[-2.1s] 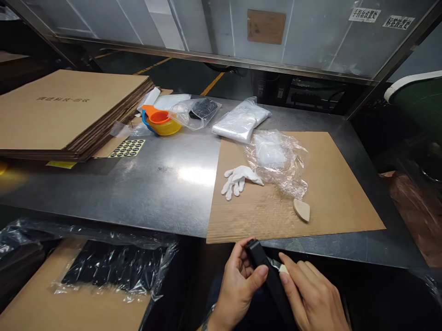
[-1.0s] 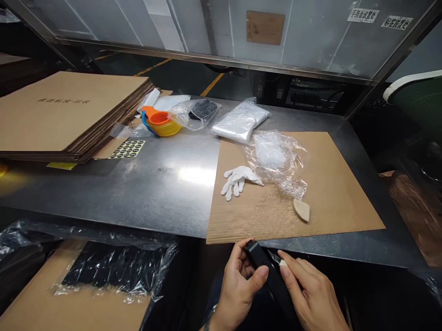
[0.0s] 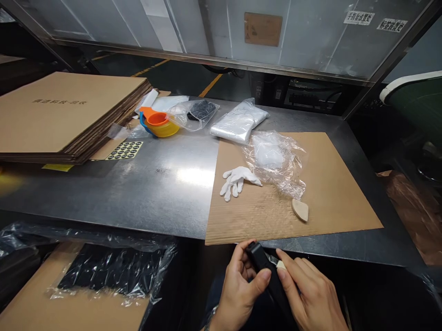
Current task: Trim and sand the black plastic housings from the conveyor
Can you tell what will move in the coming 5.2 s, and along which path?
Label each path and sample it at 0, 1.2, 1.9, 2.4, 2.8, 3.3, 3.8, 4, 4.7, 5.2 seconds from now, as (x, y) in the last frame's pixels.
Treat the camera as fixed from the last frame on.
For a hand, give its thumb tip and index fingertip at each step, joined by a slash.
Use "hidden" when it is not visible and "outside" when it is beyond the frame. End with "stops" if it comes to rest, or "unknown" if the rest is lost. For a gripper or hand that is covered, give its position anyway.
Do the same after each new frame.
black plastic housing: (271, 281) (273, 283) (273, 286) (273, 285) (273, 288) (274, 287) (273, 285) (273, 284) (261, 239) (276, 238)
cream utility knife: (291, 275) (294, 270) (289, 261) (290, 261) (292, 262) (293, 263) (292, 262) (291, 259) (328, 214) (318, 213)
left hand: (267, 270)/(256, 243) (267, 270)/(261, 244) (276, 281)/(273, 254) (274, 278)/(267, 250) (276, 280)/(269, 250) (275, 273)/(273, 251) (273, 270)/(269, 255) (272, 267)/(268, 252) (242, 234)/(243, 229) (252, 234)/(258, 232)
right hand: (283, 272)/(275, 250) (282, 263)/(271, 256) (271, 246)/(271, 260) (273, 252)/(269, 256) (273, 258)/(272, 254) (274, 254)/(269, 251) (273, 252)/(267, 249) (274, 249)/(268, 247) (322, 214)/(323, 207) (298, 231)/(294, 210)

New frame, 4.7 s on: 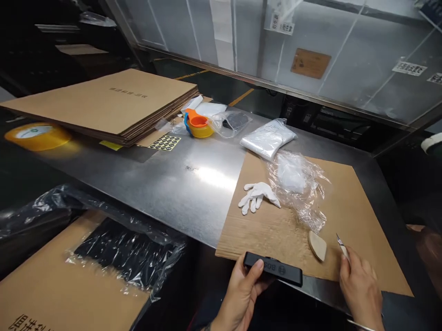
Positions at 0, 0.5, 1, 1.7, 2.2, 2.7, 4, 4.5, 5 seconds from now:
black plastic housing: (274, 268) (292, 271) (307, 301) (307, 317) (302, 320) (299, 315) (273, 233) stops
small clear plastic bag: hidden hidden hidden hidden hidden hidden hidden (298, 208) (310, 226)
left hand: (261, 259)/(259, 252) (269, 261)/(272, 260) (277, 296)/(286, 316) outside (290, 323)/outside (284, 308)/(288, 330) unknown
right hand: (342, 258)/(342, 249) (319, 273)/(314, 246) (313, 257)/(303, 253) (308, 265)/(290, 260) (302, 267)/(286, 260) (297, 261)/(283, 257) (296, 191)/(297, 189) (289, 197)/(290, 195) (300, 206)/(301, 210)

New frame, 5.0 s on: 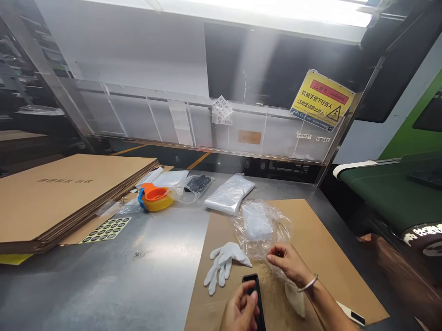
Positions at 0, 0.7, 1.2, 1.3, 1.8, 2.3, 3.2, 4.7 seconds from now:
black plastic housing: (256, 303) (256, 303) (256, 303) (256, 306) outside outside (241, 330) (225, 315)
small clear plastic bag: (278, 276) (250, 305) (237, 307) (226, 305) (234, 296) (235, 318) (221, 317) (214, 312)
right hand: (264, 256)/(267, 261) (258, 296)/(261, 308) (262, 299)/(256, 300) (262, 305)/(262, 305) outside outside outside outside/(232, 325)

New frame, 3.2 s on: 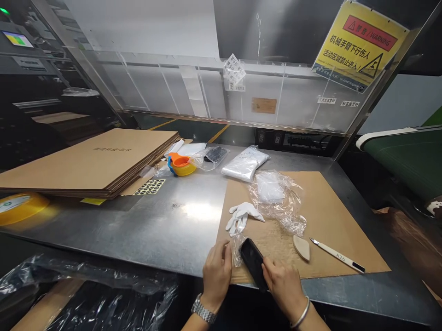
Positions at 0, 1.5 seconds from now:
black plastic housing: (255, 265) (242, 252)
left hand: (232, 249)/(236, 245) (256, 270)/(260, 277)
right hand: (266, 263)/(265, 270) (254, 263)/(248, 255)

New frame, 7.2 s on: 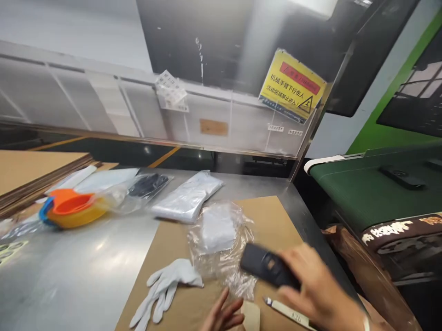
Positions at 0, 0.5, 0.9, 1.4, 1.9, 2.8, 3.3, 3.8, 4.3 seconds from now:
black plastic housing: (271, 268) outside outside outside outside outside outside outside outside
beige wedge sanding pad: (251, 316) outside outside outside outside outside outside outside (253, 321)
right hand: (282, 277)/(279, 254) outside/(239, 326) outside outside outside outside unknown

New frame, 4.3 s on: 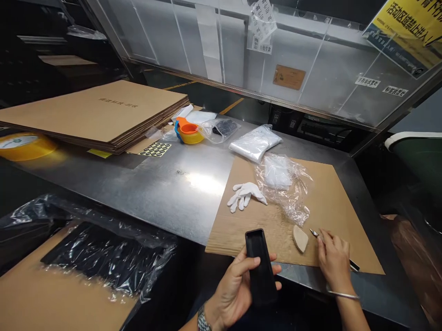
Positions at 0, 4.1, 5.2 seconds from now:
black plastic housing: (261, 268) (240, 259) (233, 261)
left hand: (261, 257)/(263, 252) (222, 248)/(232, 224) (216, 250)/(222, 226)

